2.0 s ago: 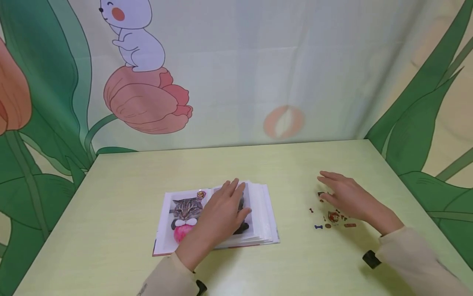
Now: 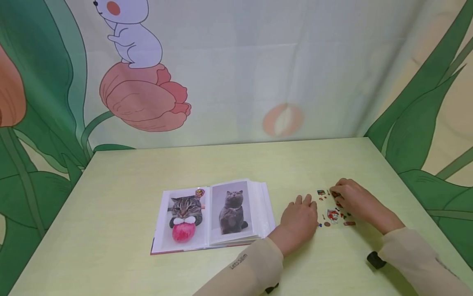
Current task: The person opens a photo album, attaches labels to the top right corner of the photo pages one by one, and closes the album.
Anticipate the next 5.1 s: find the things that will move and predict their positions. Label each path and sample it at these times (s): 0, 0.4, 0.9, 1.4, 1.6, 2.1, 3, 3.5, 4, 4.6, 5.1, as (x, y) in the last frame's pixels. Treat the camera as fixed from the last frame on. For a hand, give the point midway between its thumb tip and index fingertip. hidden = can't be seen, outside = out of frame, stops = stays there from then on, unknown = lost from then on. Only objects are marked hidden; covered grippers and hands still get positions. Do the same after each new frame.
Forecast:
small cartoon sticker: (336, 194) (335, 193) (336, 194) (336, 193) (336, 194) (337, 195) (338, 195) (336, 193) (336, 196) (332, 192) (320, 184)
left hand: (301, 206) (301, 209) (300, 210) (300, 211) (300, 211) (301, 210) (301, 210) (301, 210) (301, 209) (296, 203) (276, 190)
right hand: (317, 189) (317, 190) (317, 191) (316, 191) (316, 191) (319, 192) (321, 190) (321, 188) (320, 190) (317, 187) (305, 180)

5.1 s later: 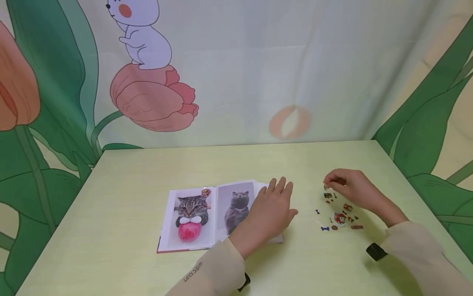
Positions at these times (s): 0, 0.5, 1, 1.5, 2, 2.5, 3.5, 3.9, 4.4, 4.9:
small cartoon sticker: (326, 187) (310, 183) (288, 183) (267, 185) (257, 185) (252, 187) stops
left hand: (282, 191) (258, 183) unknown
right hand: (311, 182) (296, 179) (277, 179) (257, 179) (247, 180) (243, 182) (239, 181) (239, 183) (240, 183) (241, 177)

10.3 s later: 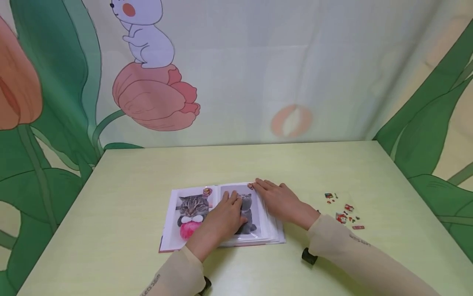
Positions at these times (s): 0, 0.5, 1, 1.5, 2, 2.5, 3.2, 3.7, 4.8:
small cartoon sticker: (251, 186) (251, 186) (251, 186) (251, 186) (251, 186) (249, 185) (244, 176) hidden hidden
album page with gray cat photo: (239, 213) (239, 213) (239, 213) (239, 213) (239, 212) (238, 211) (234, 204) (220, 195) (197, 211)
left hand: (238, 202) (240, 202) (249, 211) (248, 215) (249, 214) (248, 212) (244, 201) (222, 189) (189, 202)
right hand: (251, 185) (259, 184) (258, 191) (255, 194) (254, 195) unknown

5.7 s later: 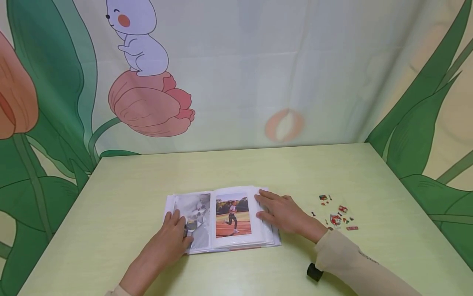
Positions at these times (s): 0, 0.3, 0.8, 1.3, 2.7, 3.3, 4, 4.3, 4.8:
left hand: (189, 220) (189, 220) (189, 220) (197, 214) (254, 199) (287, 207) (302, 209) (301, 209) (302, 214)

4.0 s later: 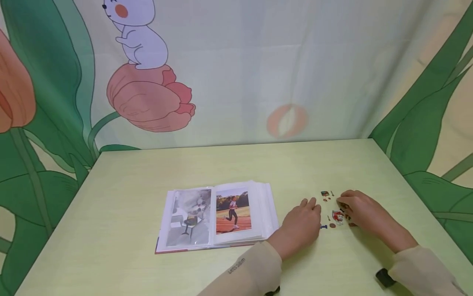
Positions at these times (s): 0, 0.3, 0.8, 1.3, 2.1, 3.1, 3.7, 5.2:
small red sticker: (343, 206) (343, 205) (343, 206) (344, 205) (346, 204) (344, 205) (338, 197) (271, 187)
left hand: (303, 206) (303, 206) (303, 211) (303, 210) (303, 208) (302, 201) (269, 192) (192, 198)
right hand: (324, 200) (323, 200) (324, 201) (324, 200) (330, 197) (328, 199) (320, 191) (261, 182)

